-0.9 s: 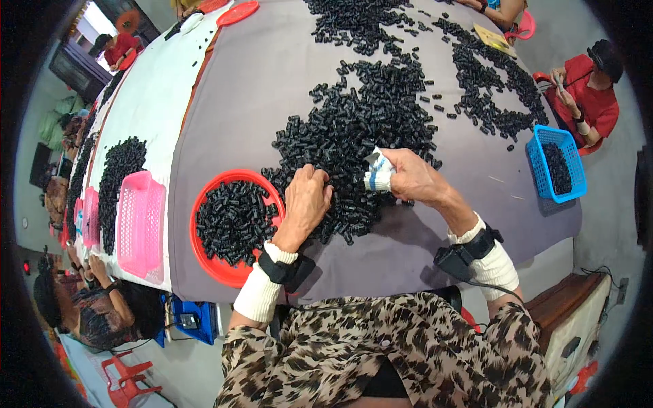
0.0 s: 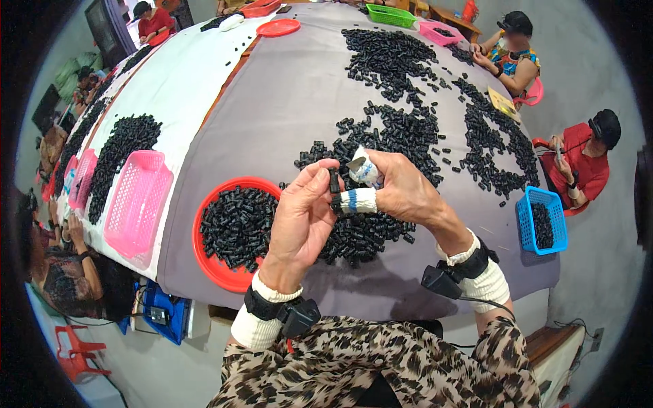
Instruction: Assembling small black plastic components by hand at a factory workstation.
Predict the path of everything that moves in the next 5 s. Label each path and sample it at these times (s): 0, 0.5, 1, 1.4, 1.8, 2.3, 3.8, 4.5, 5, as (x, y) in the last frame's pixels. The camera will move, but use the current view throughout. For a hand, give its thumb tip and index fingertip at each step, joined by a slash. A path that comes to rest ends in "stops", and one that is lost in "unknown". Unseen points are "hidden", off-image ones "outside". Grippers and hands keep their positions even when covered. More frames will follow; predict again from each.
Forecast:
small blade with white-wrapped handle: (360, 166) (355, 171) (358, 178) (360, 183) (361, 186) (364, 188) (365, 190) stops
small black plastic cylinder: (334, 181) (341, 183) (348, 191) (352, 194) (355, 197) (359, 201) stops
left hand: (318, 169)/(331, 160) (326, 169)/(341, 163) (334, 172)/(349, 165) (341, 177)/(355, 169) (348, 180)/(358, 172) (352, 184)/(361, 175) (348, 183)/(358, 174) stops
right hand: (342, 200)/(349, 183) (341, 206)/(354, 189) (348, 209)/(359, 193) (359, 205)/(359, 192) (354, 212)/(352, 189) (369, 212)/(365, 201) (368, 212)/(368, 200) (357, 218)/(372, 199) (366, 214)/(375, 204)

